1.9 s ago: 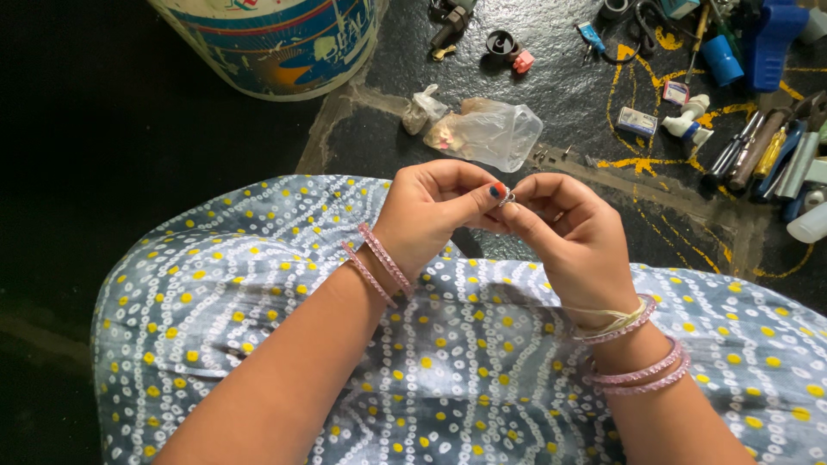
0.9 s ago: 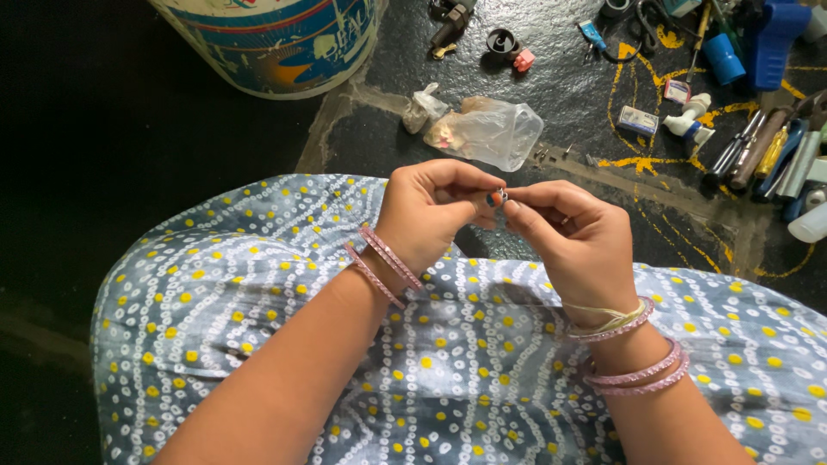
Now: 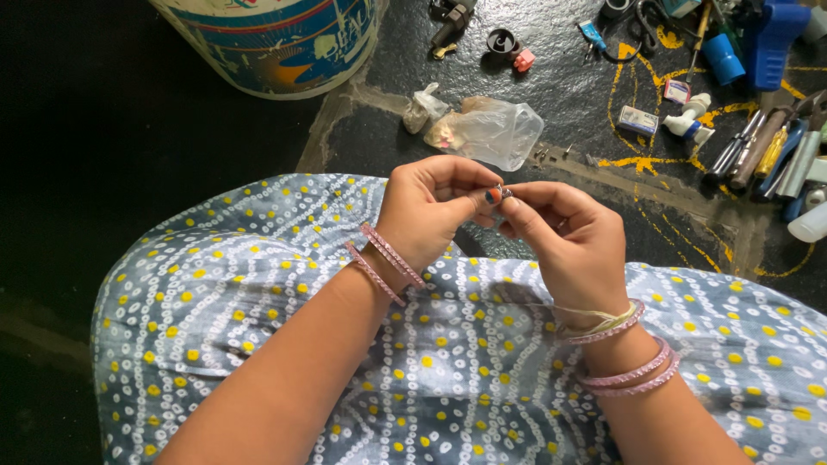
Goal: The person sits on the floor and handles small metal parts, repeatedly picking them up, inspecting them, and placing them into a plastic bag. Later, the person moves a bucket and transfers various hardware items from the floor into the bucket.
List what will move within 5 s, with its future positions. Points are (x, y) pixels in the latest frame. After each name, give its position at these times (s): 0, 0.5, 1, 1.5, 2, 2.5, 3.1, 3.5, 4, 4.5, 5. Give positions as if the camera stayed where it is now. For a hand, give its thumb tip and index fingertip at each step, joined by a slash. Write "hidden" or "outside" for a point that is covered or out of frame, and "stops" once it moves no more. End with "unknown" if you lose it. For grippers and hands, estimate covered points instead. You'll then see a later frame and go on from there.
right hand: (512, 206)/(504, 194) (513, 214)/(515, 196) (514, 209)/(506, 194) (507, 209)/(510, 200) (510, 212)/(510, 196) (508, 213)/(511, 197) (513, 210)/(505, 191) (508, 208)/(502, 194) (508, 208)/(510, 196) (507, 209)/(508, 194) (518, 208)/(523, 191)

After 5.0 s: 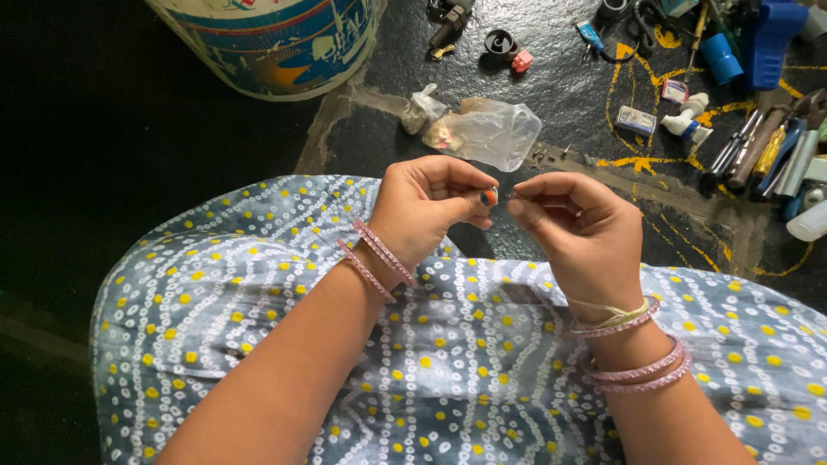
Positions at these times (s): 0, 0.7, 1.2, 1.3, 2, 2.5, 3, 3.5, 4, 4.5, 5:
small silver bolt: (512, 194) (550, 178) (546, 174) (549, 174) (538, 196) (531, 210) (543, 206) hidden hidden hidden hidden
small silver threaded sleeve: (495, 191) (465, 174) (446, 164) (448, 175) (448, 178) (447, 180) hidden hidden hidden hidden hidden
left hand: (485, 196)/(490, 183) (470, 174)/(484, 162) (444, 157)/(468, 153) (432, 149)/(464, 150) (464, 175)/(478, 156) (446, 152)/(451, 158) (461, 155)/(460, 171) (462, 172)/(467, 160) (457, 162)/(464, 168) (457, 163)/(465, 164) (454, 165)/(461, 170)
right hand: (516, 208)/(521, 191) (564, 179)/(547, 163) (583, 178)/(546, 162) (590, 173)/(546, 163) (556, 191)/(538, 180) (522, 218)/(528, 204) (556, 195)/(544, 189) (549, 200)/(546, 183) (555, 193)/(547, 188) (560, 191)/(551, 188) (567, 193)/(562, 192)

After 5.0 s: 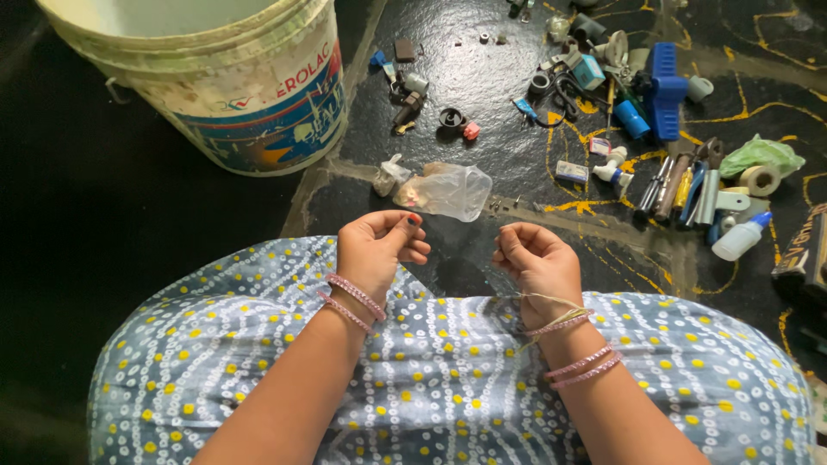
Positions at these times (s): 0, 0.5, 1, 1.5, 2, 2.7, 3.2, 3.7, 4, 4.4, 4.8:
small silver bolt: hidden (502, 225) (511, 223) (510, 224) (509, 221) (503, 200) (500, 187) (507, 192) (508, 190) (511, 199) (499, 207)
small silver threaded sleeve: hidden hidden hidden hidden hidden hidden hidden (466, 188) (476, 177) (495, 183) hidden
left hand: (412, 216)/(419, 220) (421, 225)/(425, 223) (419, 226)/(423, 226) (417, 228)/(422, 230) (417, 233)/(423, 235) (471, 193)/(470, 198) (467, 196)/(469, 188) (463, 180)/(472, 180) (444, 149)/(473, 170) (454, 154)/(479, 177) (475, 177)/(481, 182)
right hand: (506, 232)/(504, 232) (511, 233)/(508, 222) (515, 233)/(513, 224) (513, 233)/(511, 224) (516, 231)/(513, 224) (509, 198)/(509, 199) (502, 193)/(496, 188) (528, 191)/(507, 184) (550, 186)/(511, 183) (519, 201)/(507, 193) (508, 202)/(498, 195)

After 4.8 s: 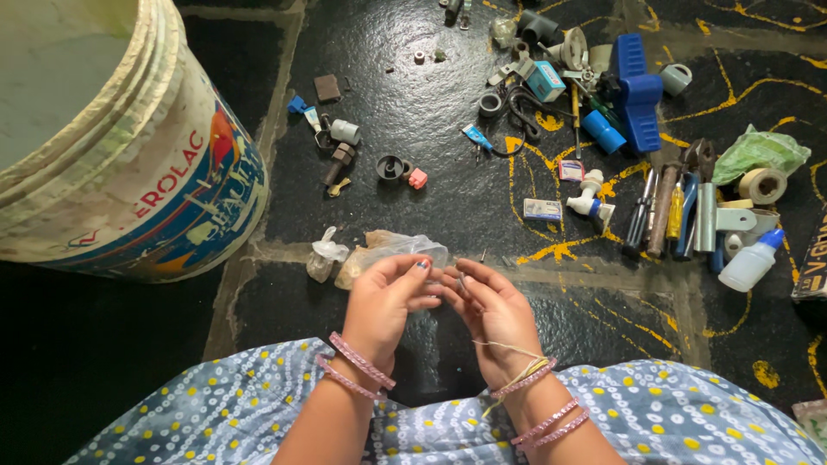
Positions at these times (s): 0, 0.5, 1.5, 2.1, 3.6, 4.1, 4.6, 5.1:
clear plastic bag: (394, 253) (403, 261) (426, 289) (429, 293) (425, 254) (424, 255) (424, 257) (421, 240)
tiny metal fastener: (510, 261) (510, 261) (510, 261) (510, 261) (510, 261) (495, 260) (478, 258) (457, 256)
left hand: (423, 263)/(434, 262) (402, 279)/(390, 272) (418, 305)/(421, 264) (412, 305)/(419, 264) (406, 275)/(407, 242) (402, 277)/(409, 245) (402, 280)/(409, 248) (451, 271)/(447, 262)
right hand: (470, 277)/(459, 265) (470, 281)/(468, 264) (440, 284)/(447, 270) (442, 282)/(452, 269) (519, 269)/(509, 257) (514, 271)/(510, 262) (512, 266)/(515, 254) (460, 270)/(460, 250)

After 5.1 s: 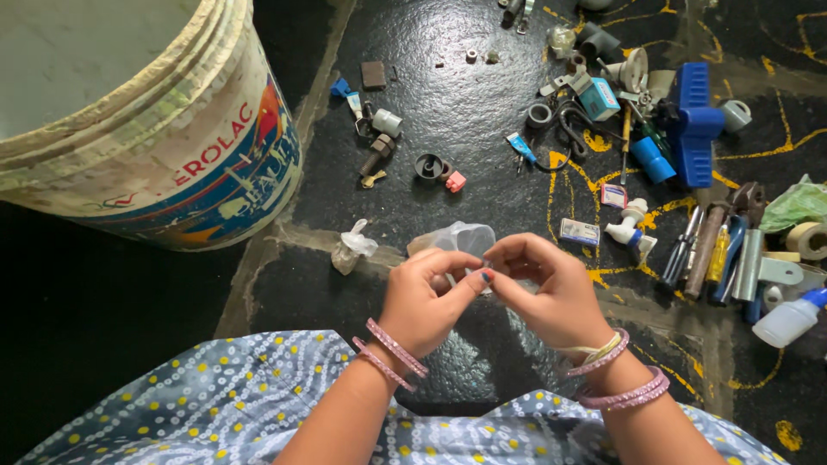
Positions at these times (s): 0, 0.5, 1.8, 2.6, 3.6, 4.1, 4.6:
clear plastic bag: (455, 244) (455, 244) (455, 244) (463, 264) (454, 271) stops
left hand: (482, 278)/(478, 268) (464, 262)/(471, 269) (471, 263)/(473, 260) (462, 282)/(451, 282) (432, 282)/(438, 240) stops
right hand: (490, 278)/(492, 258) (488, 277)/(482, 261) (507, 261)/(482, 251) (534, 243)/(520, 243) (520, 266)/(516, 255) (498, 295)/(483, 285) (499, 290)/(496, 289)

